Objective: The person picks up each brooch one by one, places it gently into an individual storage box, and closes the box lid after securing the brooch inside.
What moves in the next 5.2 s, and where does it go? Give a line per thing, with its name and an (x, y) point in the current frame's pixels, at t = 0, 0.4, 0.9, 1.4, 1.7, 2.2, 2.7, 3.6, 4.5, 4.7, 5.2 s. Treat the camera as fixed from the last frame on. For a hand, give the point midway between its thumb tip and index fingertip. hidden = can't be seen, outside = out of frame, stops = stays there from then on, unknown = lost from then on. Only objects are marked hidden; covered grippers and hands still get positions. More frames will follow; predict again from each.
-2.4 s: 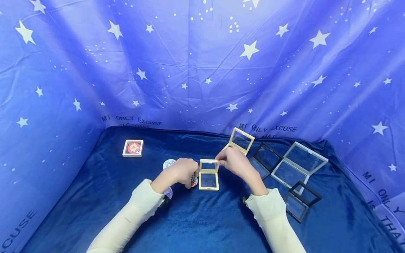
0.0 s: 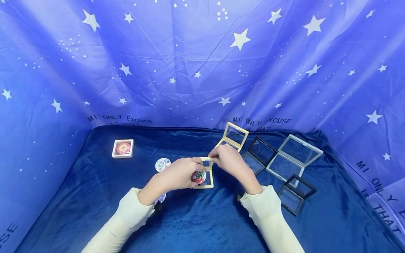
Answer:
left hand: (208, 179) (210, 179) (210, 178) (209, 181) (209, 181) (209, 181) (210, 181) (216, 174) (202, 153) (200, 156) (203, 158)

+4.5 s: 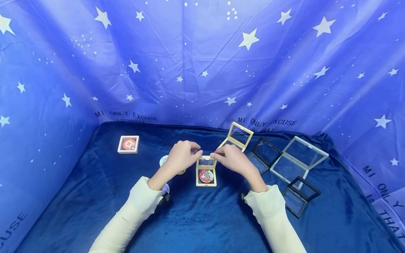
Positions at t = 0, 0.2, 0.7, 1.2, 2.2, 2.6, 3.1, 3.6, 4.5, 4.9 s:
left hand: (207, 152) (205, 154) (207, 156) (206, 158) (206, 159) (206, 158) (206, 160) (204, 162) (206, 173) (204, 177)
right hand: (217, 159) (217, 160) (217, 157) (217, 159) (216, 158) (216, 158) (217, 159) (216, 159) (216, 175) (216, 176)

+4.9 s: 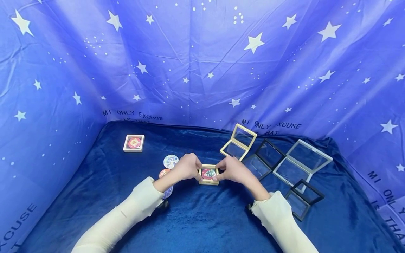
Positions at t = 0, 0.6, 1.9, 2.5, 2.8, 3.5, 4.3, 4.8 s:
right hand: (219, 176) (220, 179) (220, 180) (220, 179) (226, 168) (270, 141) (283, 149) (285, 154)

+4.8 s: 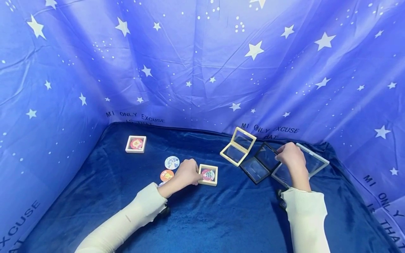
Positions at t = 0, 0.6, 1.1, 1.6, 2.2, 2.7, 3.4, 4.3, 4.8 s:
red and green round brooch: (208, 175) (201, 164) (188, 147) (171, 139) (164, 140) stops
small cream display box: (208, 175) (200, 164) (188, 147) (171, 139) (164, 139) stops
black display box: (262, 163) (261, 163) (262, 164) (261, 164) (261, 164) (247, 161) (224, 161) (210, 170) (210, 170)
left hand: (205, 180) (197, 170) (186, 151) (170, 144) (161, 145) stops
right hand: (283, 156) (286, 158) (286, 158) (285, 157) (285, 154) (268, 147) (240, 146) (224, 153) (224, 154)

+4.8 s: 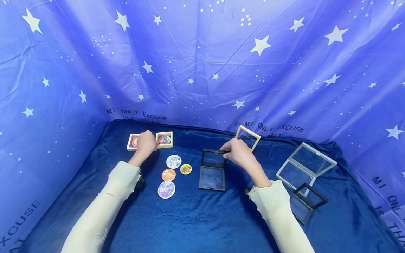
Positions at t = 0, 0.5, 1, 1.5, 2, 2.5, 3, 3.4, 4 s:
left hand: (161, 145) (161, 145) (161, 145) (161, 144) (161, 145) (164, 142) (179, 150) (181, 157) (182, 161)

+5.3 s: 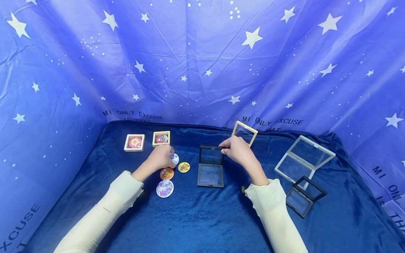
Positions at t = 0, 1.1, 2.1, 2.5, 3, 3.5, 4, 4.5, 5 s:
white and blue round brooch: (172, 159) (181, 155) (206, 166) (212, 166) (213, 167) (213, 171) stops
left hand: (179, 161) (188, 156) (213, 167) (219, 167) (221, 169) (220, 173) (220, 176) stops

